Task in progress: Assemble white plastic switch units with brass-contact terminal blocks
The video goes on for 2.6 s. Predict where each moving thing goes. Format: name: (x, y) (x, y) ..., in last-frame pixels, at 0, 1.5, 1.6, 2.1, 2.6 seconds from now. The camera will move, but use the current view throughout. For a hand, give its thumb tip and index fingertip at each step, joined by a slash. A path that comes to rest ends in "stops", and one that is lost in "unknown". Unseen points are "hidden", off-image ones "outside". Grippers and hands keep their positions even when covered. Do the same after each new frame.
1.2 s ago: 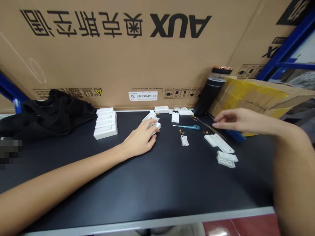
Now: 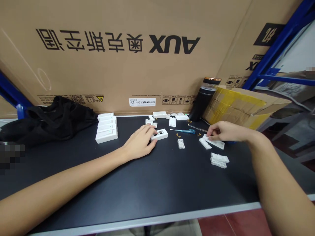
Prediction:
flat white cover plate: (215, 142) (168, 158) (168, 155) (165, 153) (161, 140)
left hand: (155, 139)/(156, 135) (158, 158)/(159, 159) (158, 157)/(159, 158) (158, 151)/(161, 153) (156, 142)/(157, 142)
right hand: (211, 139)/(210, 140) (183, 136)/(180, 136) (182, 136)/(179, 137) (183, 135)/(179, 134) (204, 141)/(206, 140)

